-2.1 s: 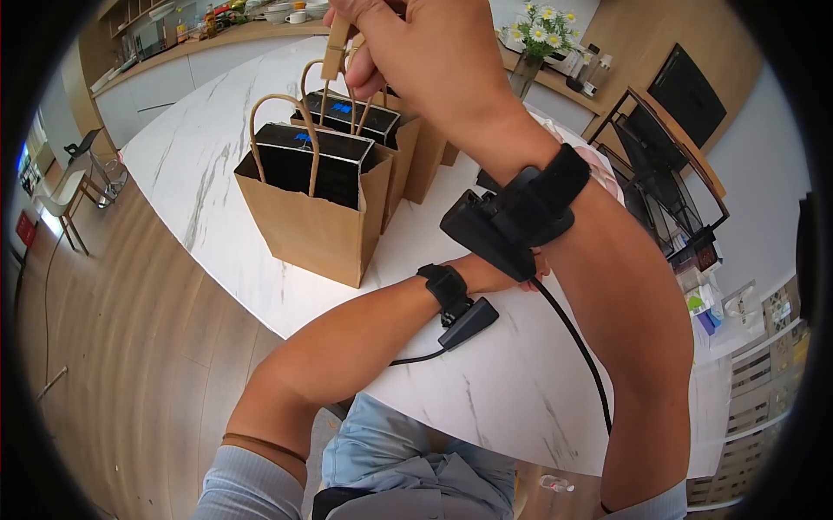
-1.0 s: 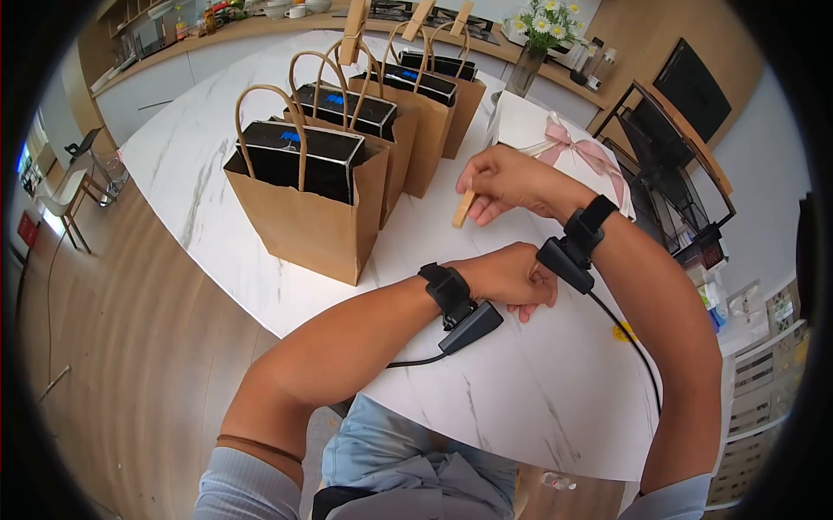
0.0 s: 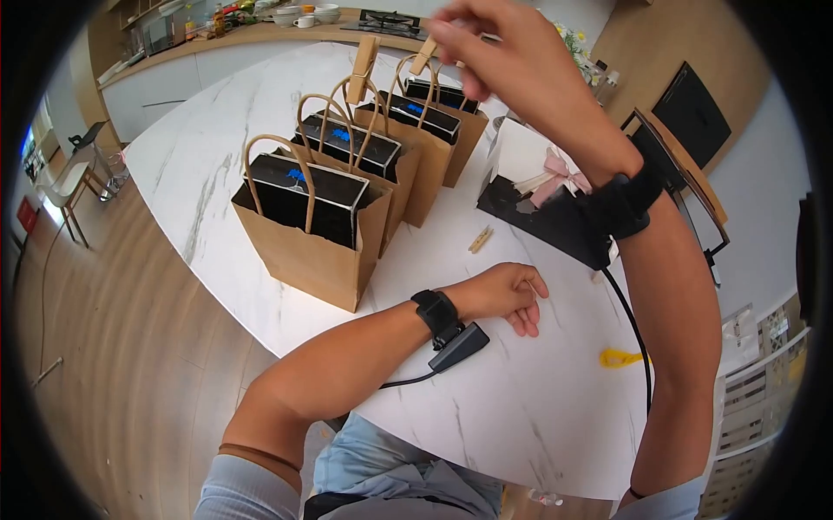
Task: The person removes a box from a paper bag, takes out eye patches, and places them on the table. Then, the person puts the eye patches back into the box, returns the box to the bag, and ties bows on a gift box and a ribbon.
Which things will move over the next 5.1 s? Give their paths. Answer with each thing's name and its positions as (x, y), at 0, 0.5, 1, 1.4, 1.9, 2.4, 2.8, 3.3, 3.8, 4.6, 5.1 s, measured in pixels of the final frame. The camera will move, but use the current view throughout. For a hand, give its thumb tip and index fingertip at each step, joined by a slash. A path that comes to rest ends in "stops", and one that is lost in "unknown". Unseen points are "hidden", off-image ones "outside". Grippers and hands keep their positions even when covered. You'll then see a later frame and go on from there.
wooden clothespin: (363, 69) (358, 73) (365, 36) (478, 212) (469, 239) stops
wooden clothespin: (424, 55) (424, 55) (424, 55) (424, 55) (424, 55) (424, 56) (427, 52) (487, 122) (457, 233) stops
left hand: (530, 298)/(542, 298) (530, 298)/(542, 297) (530, 298)/(540, 302) (530, 308)/(541, 315) stops
right hand: (433, 28)/(438, 49) (353, 28)/(371, 50) outside/(393, 30) (488, 194)/(484, 204) (480, 204)/(480, 209) (424, 28)/(440, 54) (426, 14)/(426, 46) (500, 94)/(486, 103) (462, 214)/(461, 217) (466, 28)/(470, 51) (497, 13)/(488, 30)

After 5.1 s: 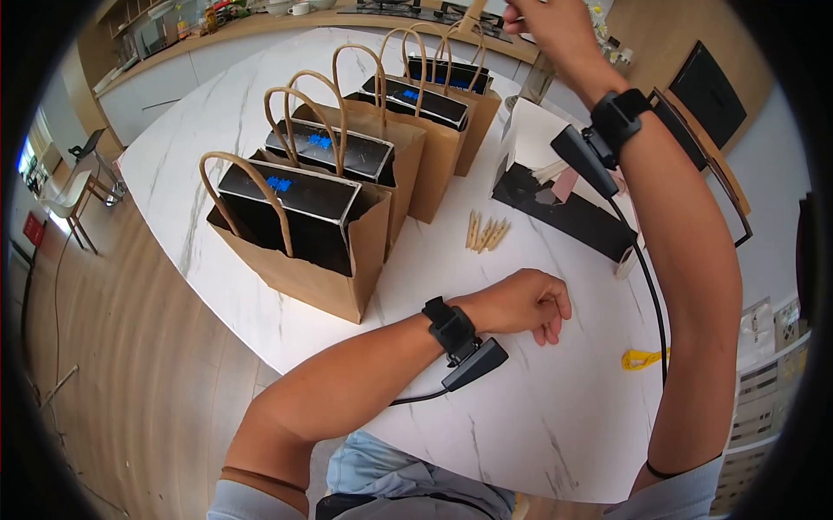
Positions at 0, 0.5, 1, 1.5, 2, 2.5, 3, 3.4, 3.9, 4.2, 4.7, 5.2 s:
wooden clothespin: (471, 17) (467, 16) (509, 97) (467, 218) hidden hidden hidden (468, 219) stops
black MEN eye patch box: (286, 204) (286, 204) (286, 204) (286, 204) (286, 204) (242, 206) (254, 174) (339, 94) (614, 189) (610, 256) (626, 240) (592, 254)
left hand: (546, 311)/(560, 320) (546, 311)/(562, 320) (546, 312)/(561, 320) (547, 314)/(561, 321) (561, 313)/(562, 325) (557, 317)/(557, 328) (555, 312)/(559, 322) (549, 309)/(562, 318) (562, 262)/(574, 279) (575, 272)/(568, 278) (562, 257)/(577, 279) (570, 277)/(583, 294)
right hand: outside outside/(465, 8) (509, 65)/(499, 74) (471, 198)/(470, 199) (340, 196)/(333, 182) (301, 234)/(299, 205) (298, 172)/(305, 153) outside (674, 187)/(658, 170) (651, 262)/(640, 244) (691, 293)/(629, 227) (626, 275)/(581, 243)

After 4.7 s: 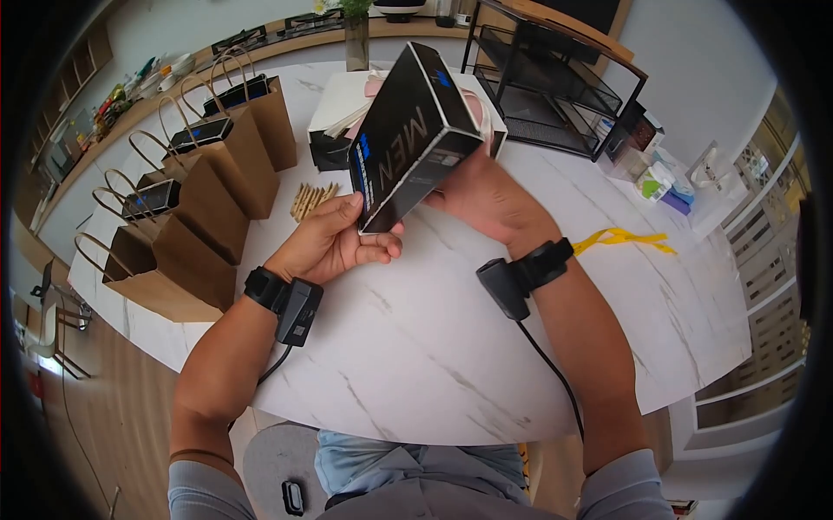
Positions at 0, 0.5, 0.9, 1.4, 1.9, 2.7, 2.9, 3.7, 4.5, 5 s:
black MEN eye patch box: (410, 136) (385, 170) (427, 174) (430, 179) (429, 188) (440, 180) (430, 176) (479, 144) (591, 177) (568, 188)
stack of black eye patch sachets: hidden hidden hidden hidden hidden hidden hidden (366, 189) (404, 231) (403, 234)
left hand: (353, 189)/(390, 201) (368, 203)/(410, 213) (337, 168)/(376, 173) (371, 202)/(375, 191) (373, 211)/(369, 177) (350, 195)/(365, 164) (354, 176)/(363, 158) (359, 183)/(374, 171) (381, 218)/(377, 191) (377, 220)/(367, 173)
right hand: (500, 140)/(412, 123) (403, 168)/(372, 167) (461, 133)/(454, 138) (460, 143)/(459, 147) (454, 149)/(451, 152) (471, 137)/(468, 146) (467, 129)/(459, 135) (516, 97)/(518, 85) (630, 156)/(614, 167) (590, 166)/(577, 179)

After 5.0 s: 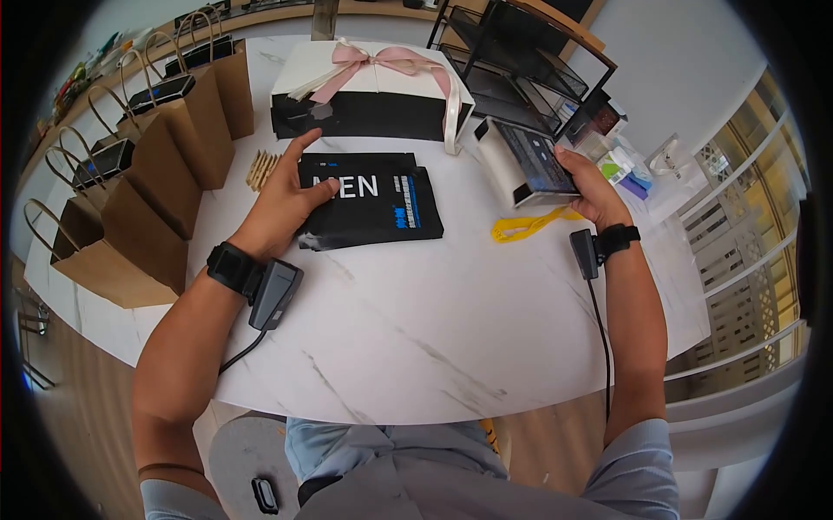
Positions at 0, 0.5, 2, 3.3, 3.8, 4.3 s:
black MEN eye patch box: (531, 164) (543, 199) stops
black MEN eye patch box: (103, 164) (103, 164) (103, 164) (113, 155) (90, 105) (375, 116)
stack of black eye patch sachets: (368, 199) (388, 222) stops
left hand: (341, 185)/(331, 137) (338, 161)/(344, 151) (324, 145)/(344, 142) (324, 157)/(333, 148) (329, 157)/(342, 152) (280, 127)/(315, 124)
right hand: (557, 142)/(541, 155) (547, 152)/(551, 137) (330, 110)/(329, 113) (125, 149)/(126, 130) (93, 36)/(127, 31) (429, 89)/(427, 94)

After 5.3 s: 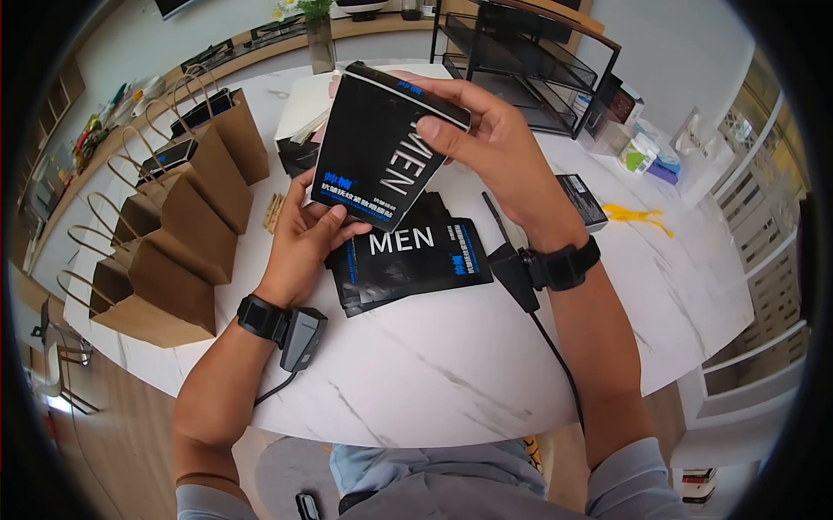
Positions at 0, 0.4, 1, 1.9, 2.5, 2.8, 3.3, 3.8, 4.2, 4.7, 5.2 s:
black MEN eye patch box: (387, 146) (377, 145) (375, 147) (378, 159) (385, 146) (373, 145) (369, 155) (363, 172) (362, 167) (413, 129) (520, 109)
stack of black eye patch sachets: hidden hidden hidden hidden hidden hidden hidden hidden hidden (363, 197) (387, 197)
left hand: (343, 203)/(332, 172) (333, 200)/(326, 168) (326, 193)/(332, 178) (299, 184)/(342, 176) (313, 180)/(308, 156) (339, 197)/(332, 148) (348, 205)/(327, 147) (346, 209)/(327, 153) (333, 213)/(321, 147) (308, 176)/(340, 164) (347, 208)/(346, 177)
right hand: (418, 124)/(410, 91) (410, 123)/(401, 91) (406, 144)/(398, 102) (452, 152)/(418, 96) (430, 136)/(438, 142) (409, 158)/(391, 174) (384, 197)/(399, 162) (376, 194)/(380, 177) (368, 197)/(377, 174) (456, 104)/(458, 99) (555, 93)/(551, 93)

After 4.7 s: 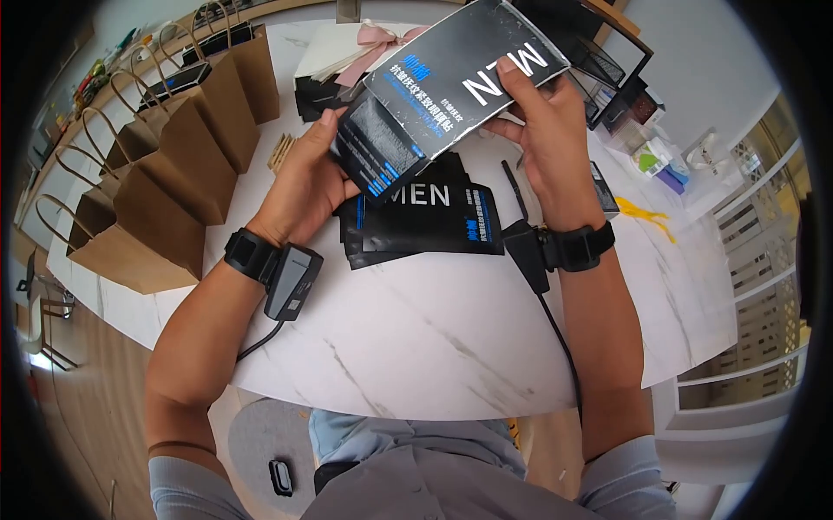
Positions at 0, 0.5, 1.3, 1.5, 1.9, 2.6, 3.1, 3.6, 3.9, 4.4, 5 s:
black MEN eye patch box: (466, 71) (560, 82) (578, 165) (579, 166) (576, 161) hidden hidden hidden (580, 155) stops
black MEN eye patch box: (176, 82) (176, 82) (176, 82) (176, 82) (176, 82) (176, 82) (178, 79) (173, 70) outside (422, 115) (427, 121)
stack of black eye patch sachets: (381, 146) (407, 149) (444, 172) (444, 172) (430, 174) stops
left hand: (332, 111)/(365, 107) (369, 151)/(369, 121) (401, 195)/(402, 174) (400, 200)/(403, 166) (384, 166)/(393, 150) (352, 137)/(370, 128) (340, 138)/(360, 130) (342, 139)/(363, 130) (320, 118)/(348, 113) (349, 127)/(357, 120) (359, 133)/(362, 123)
right hand: (505, 61)/(503, 59) (596, 76)/(589, 76) (609, 164)/(621, 152) (595, 160)/(609, 146) (551, 170)/(557, 138) (252, 34)/(254, 29) (194, 84)/(188, 68) (178, 78)/(180, 50) outside (484, 93)/(471, 106) (484, 104)/(474, 111)

